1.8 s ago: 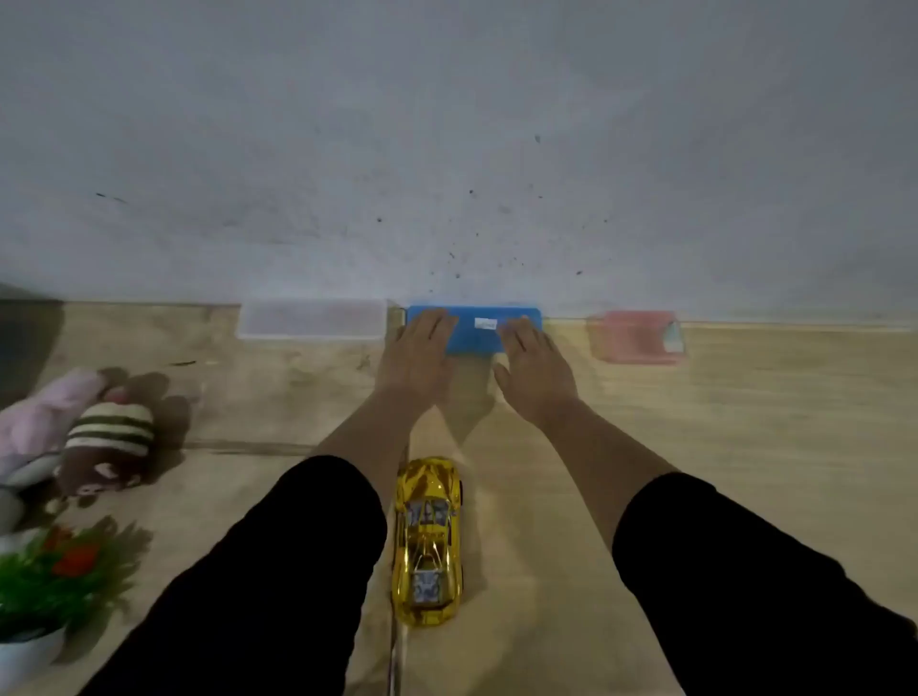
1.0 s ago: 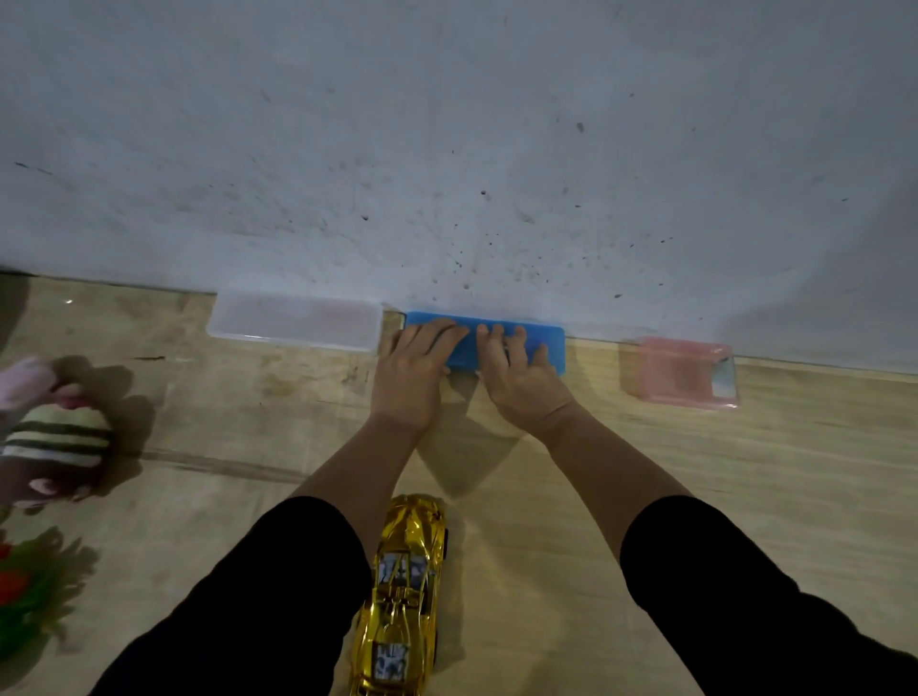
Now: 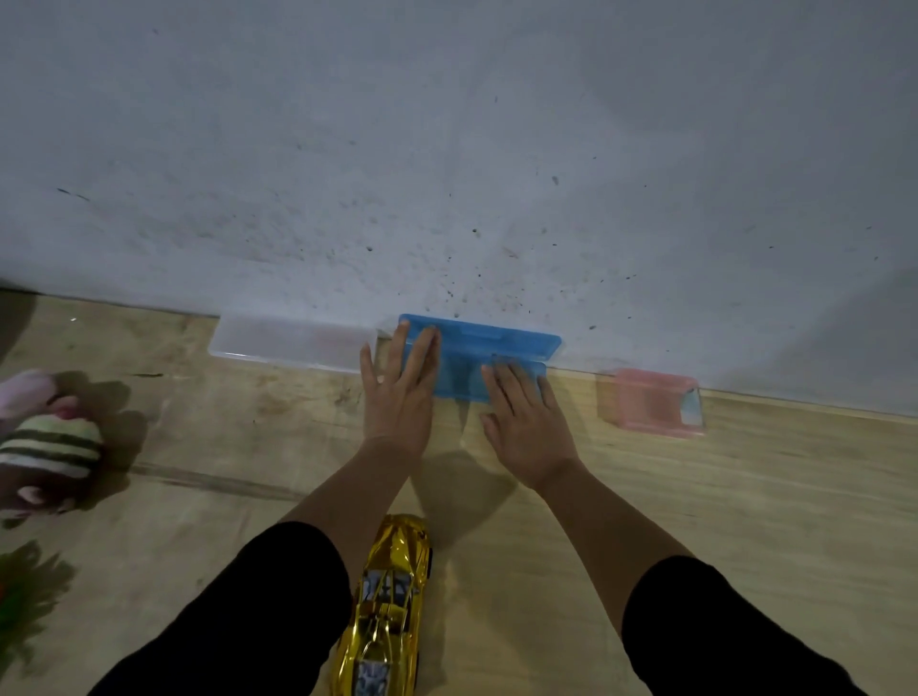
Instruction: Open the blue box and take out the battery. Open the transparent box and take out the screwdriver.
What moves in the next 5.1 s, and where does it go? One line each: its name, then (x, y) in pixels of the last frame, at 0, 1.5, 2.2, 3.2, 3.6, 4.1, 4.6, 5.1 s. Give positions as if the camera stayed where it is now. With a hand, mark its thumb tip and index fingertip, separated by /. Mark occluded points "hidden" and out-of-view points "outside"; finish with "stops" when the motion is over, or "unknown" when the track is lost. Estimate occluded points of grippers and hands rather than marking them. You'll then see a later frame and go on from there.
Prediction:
transparent plastic box: (293, 343) (293, 343) (293, 343) (293, 343) (293, 343) (293, 343) (312, 343) (303, 341)
left hand: (423, 385)/(435, 326) (425, 380)/(431, 322) (426, 383)/(433, 322) (441, 397)/(440, 346) (444, 403)/(438, 351) (359, 380)/(363, 337) (248, 358)/(251, 304) (229, 367)/(263, 334)
right hand: (485, 411)/(493, 369) (466, 413)/(479, 410) (460, 418)/(453, 390) (493, 410)/(491, 369) (476, 405)/(482, 369) (413, 377)/(426, 353) (291, 384)/(284, 338) (302, 374)/(280, 329)

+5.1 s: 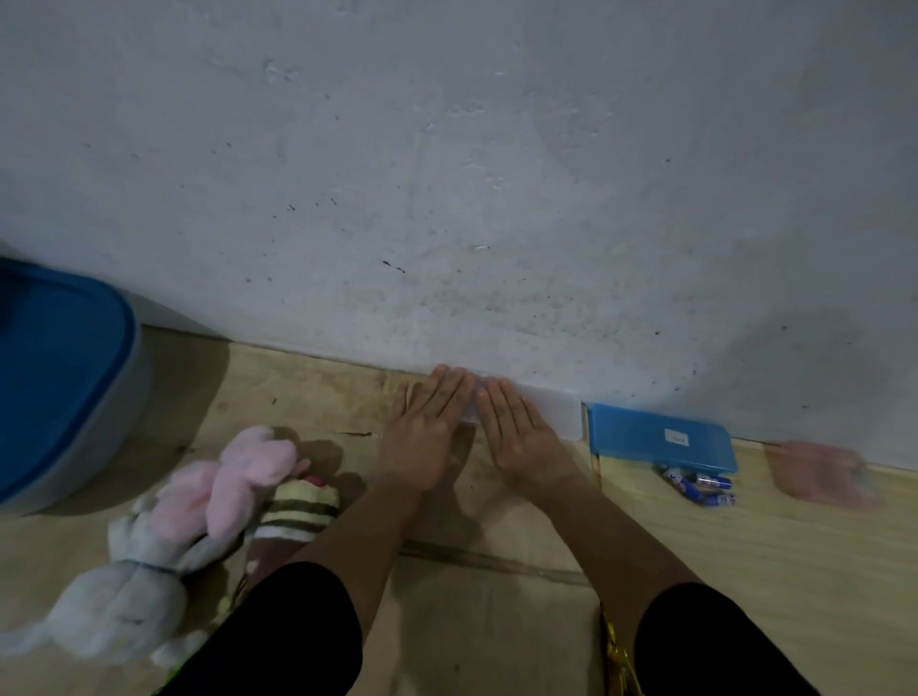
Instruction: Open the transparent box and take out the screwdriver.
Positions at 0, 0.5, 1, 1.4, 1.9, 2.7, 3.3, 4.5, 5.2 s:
red and clear screwdriver: hidden hidden (512, 403) (512, 403) (511, 422) (540, 399) (580, 415) (571, 422) (588, 409)
left hand: (444, 428)/(459, 393) (440, 439)/(462, 347) (438, 436)/(454, 346) (447, 425)/(461, 348) (446, 410)/(456, 350) (442, 409)/(460, 337) (435, 414)/(454, 352) (460, 417)/(470, 368) (432, 441)/(474, 360)
right hand: (499, 435)/(488, 390) (534, 423)/(509, 365) (499, 452)/(501, 403) (476, 439)/(487, 411) (470, 441)/(474, 421) (512, 440)/(504, 398) (513, 432)/(526, 382) (511, 449)/(521, 398) (540, 416)/(540, 364)

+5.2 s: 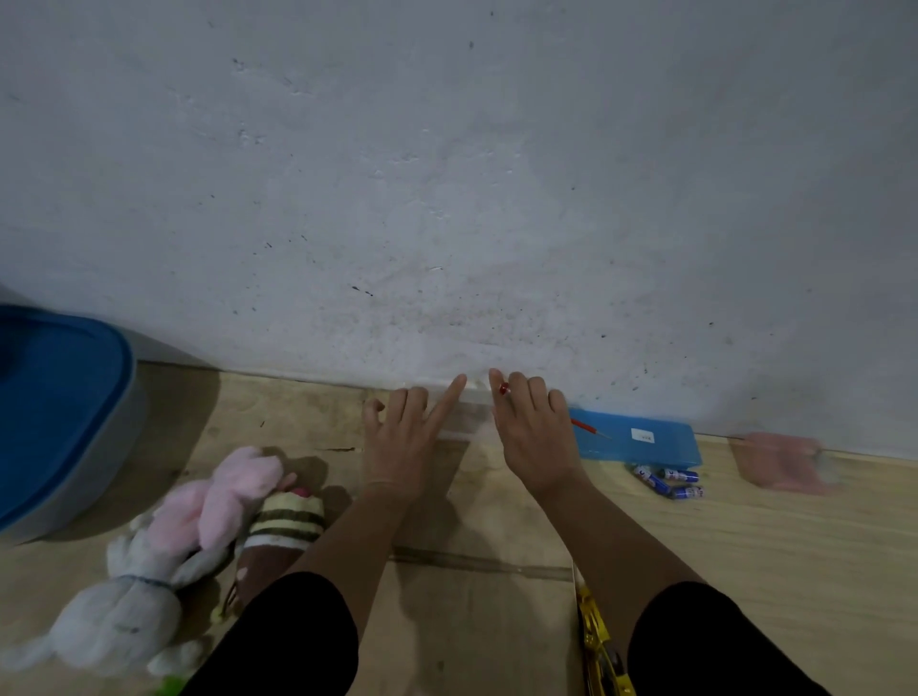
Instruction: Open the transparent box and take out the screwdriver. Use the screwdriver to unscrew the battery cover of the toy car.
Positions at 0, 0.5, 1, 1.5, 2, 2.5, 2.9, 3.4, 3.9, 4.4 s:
transparent plastic box: (473, 410) (464, 412) (463, 429) (487, 424) (472, 412) stops
red and clear screwdriver: (552, 410) (537, 463) (544, 477) (612, 486) (568, 497) (757, 576) outside outside stops
gold toy car: (602, 656) (602, 656) (602, 656) (602, 656) (602, 656) (602, 656) (602, 656) (602, 656) outside outside
left hand: (413, 451)/(445, 372) (408, 450)/(434, 380) (432, 445)/(434, 376) (466, 436)/(462, 377) (448, 447)/(433, 387) (646, 560)/(586, 476) (729, 687)/(690, 585) outside/(658, 583) (681, 687)/(616, 585) (745, 682)/(676, 538)
right hand: (511, 420)/(507, 372) (471, 475)/(481, 430) (474, 487)/(488, 447) (526, 473)/(539, 421) (492, 480)/(508, 428) (702, 559)/(718, 497) (741, 672)/(736, 602) (703, 665)/(697, 604) (678, 673)/(650, 596) (727, 614)/(708, 517)

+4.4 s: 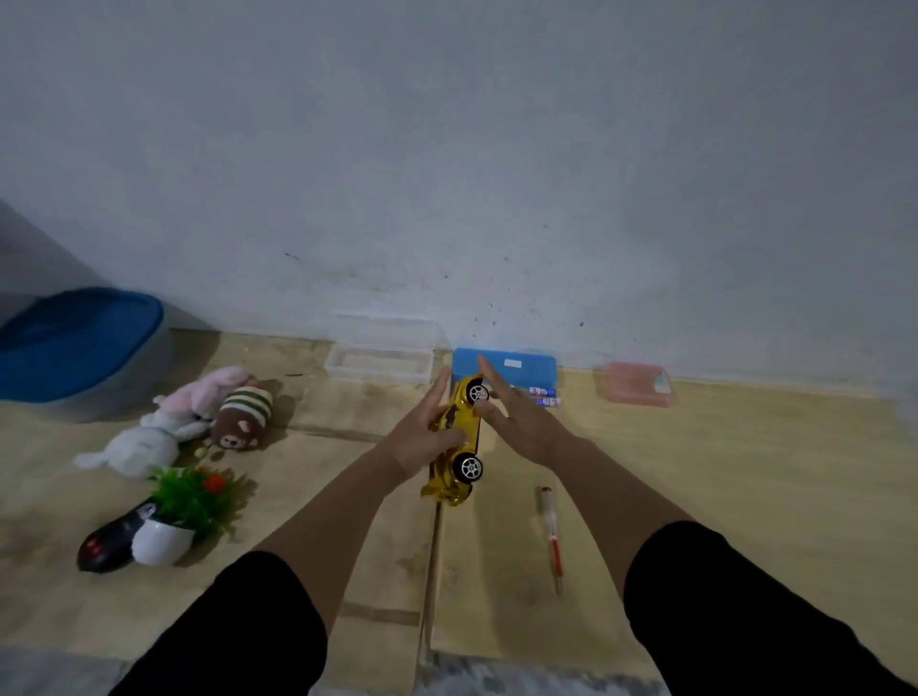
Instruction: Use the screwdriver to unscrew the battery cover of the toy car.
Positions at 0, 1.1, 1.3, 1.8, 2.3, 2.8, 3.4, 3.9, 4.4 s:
red and clear screwdriver: (552, 537) (552, 537) (552, 537) (558, 544) (568, 388) (566, 391) (560, 385) stops
gold toy car: (456, 441) (456, 442) (459, 452) (474, 475) (504, 460) stops
black battery cover: hidden (454, 439) (457, 447) (476, 472) (507, 456) stops
left hand: (475, 434)/(449, 365) (461, 468)/(456, 399) (467, 489)/(464, 417) (494, 503)/(472, 442) (526, 485)/(501, 426) stops
right hand: (472, 401)/(476, 358) (482, 380)/(489, 357) (484, 395)/(501, 364) (541, 506)/(541, 459) (573, 371)/(613, 329) (574, 374)/(604, 333) (566, 371)/(586, 328) (564, 370)/(581, 325) (561, 369)/(566, 329)

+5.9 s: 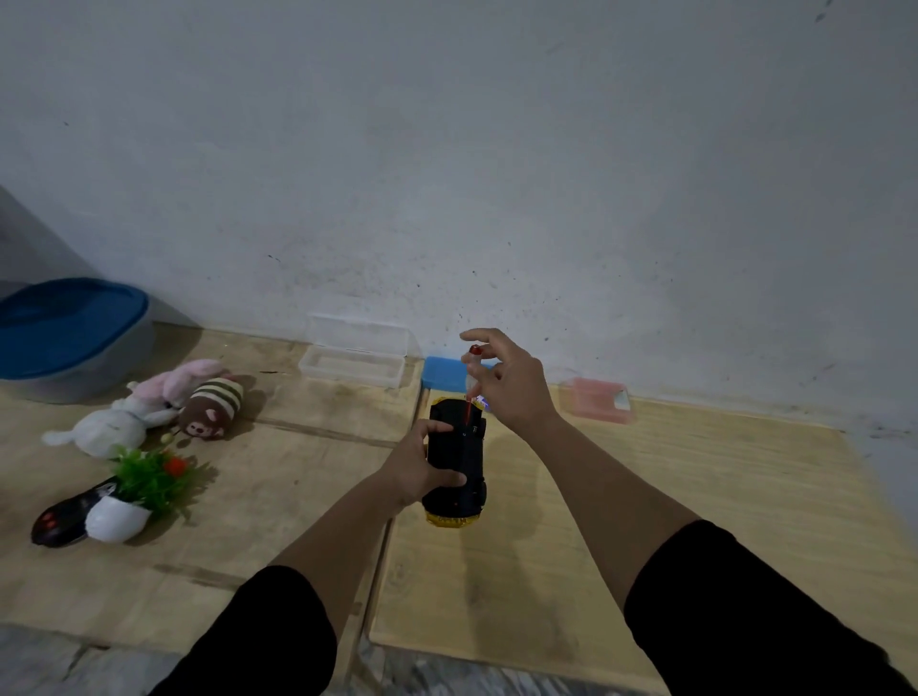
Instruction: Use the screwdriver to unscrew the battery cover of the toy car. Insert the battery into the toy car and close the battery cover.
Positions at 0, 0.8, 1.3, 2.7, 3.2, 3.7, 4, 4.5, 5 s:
red and clear screwdriver: (472, 389) (478, 382) (482, 376) hidden hidden (503, 561) stops
gold toy car: (456, 462) (457, 454) (459, 451) (437, 507) (444, 512) (478, 497) (497, 503) (519, 481) (472, 478)
black battery cover: (456, 456) (457, 448) (459, 445) (438, 502) (444, 504) (554, 529) (566, 565) stops
blue AA battery: hidden hidden hidden hidden hidden (479, 481) (496, 487) (516, 466) (459, 470)
blue AA battery: hidden hidden hidden hidden hidden (478, 493) (496, 499) (520, 477) (470, 476)
left hand: (467, 481)/(451, 433) (467, 472)/(451, 426) (470, 469)/(454, 424) (444, 525)/(439, 475) (452, 529)/(449, 473) (487, 516)/(477, 462) (505, 519)/(491, 468) (522, 487)/(507, 441) (456, 498)/(458, 424)
right hand: (472, 359)/(462, 342) (482, 351)/(477, 332) (477, 350)/(474, 334) (462, 483)/(465, 447) (458, 490)/(466, 436) (570, 517)/(574, 470) (581, 552)/(576, 504) (533, 487)/(524, 457) (490, 472)/(465, 449)

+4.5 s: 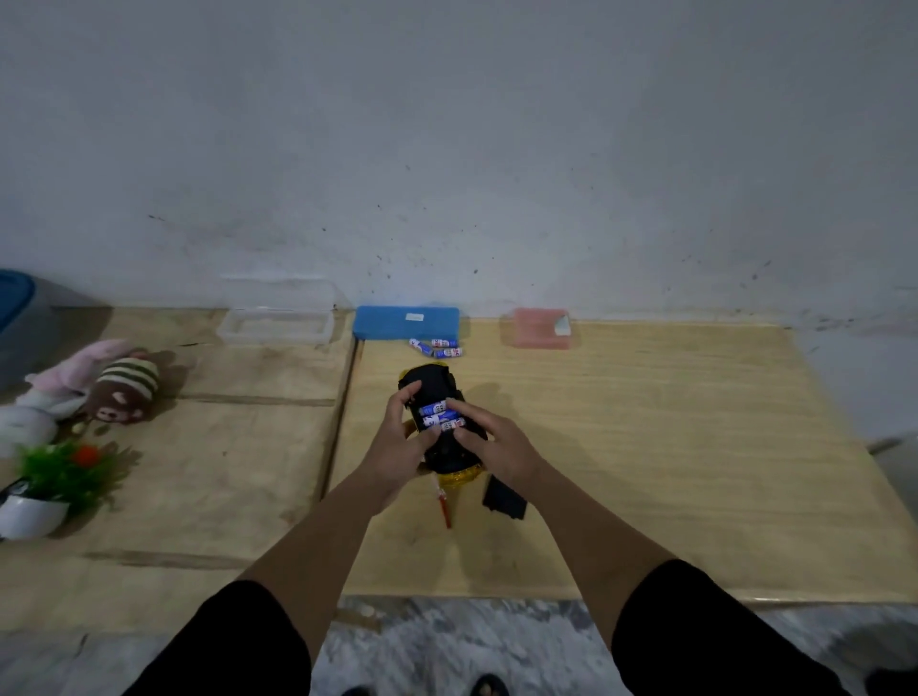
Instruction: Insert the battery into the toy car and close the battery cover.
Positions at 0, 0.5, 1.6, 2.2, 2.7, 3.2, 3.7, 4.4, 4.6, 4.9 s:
gold toy car: (440, 422) (384, 427) (329, 408) (340, 415) (361, 384) (353, 395) (343, 401) (328, 359) stops
blue AA battery: (436, 408) (370, 420) (302, 396) (367, 381) hidden hidden hidden hidden hidden hidden
blue AA battery: (440, 418) (381, 425) (330, 416) (338, 411) (359, 381) (353, 391) (350, 396) (381, 342) (380, 350) (376, 360)
left hand: (442, 428)/(425, 383) (364, 449)/(368, 374) (314, 439)/(320, 367) (311, 432)/(343, 362) (342, 383)/(352, 332) (346, 426)/(359, 343) (335, 438)/(350, 343) (331, 391)/(317, 305) stops
right hand: (454, 426)/(444, 398) (401, 418)/(376, 398) (307, 394)/(302, 391) (347, 387)/(334, 382) (370, 375)/(360, 346) (364, 382)/(345, 377) (351, 402)/(336, 384) (355, 335)/(351, 342) (344, 347)/(344, 339) (334, 371)/(339, 337)

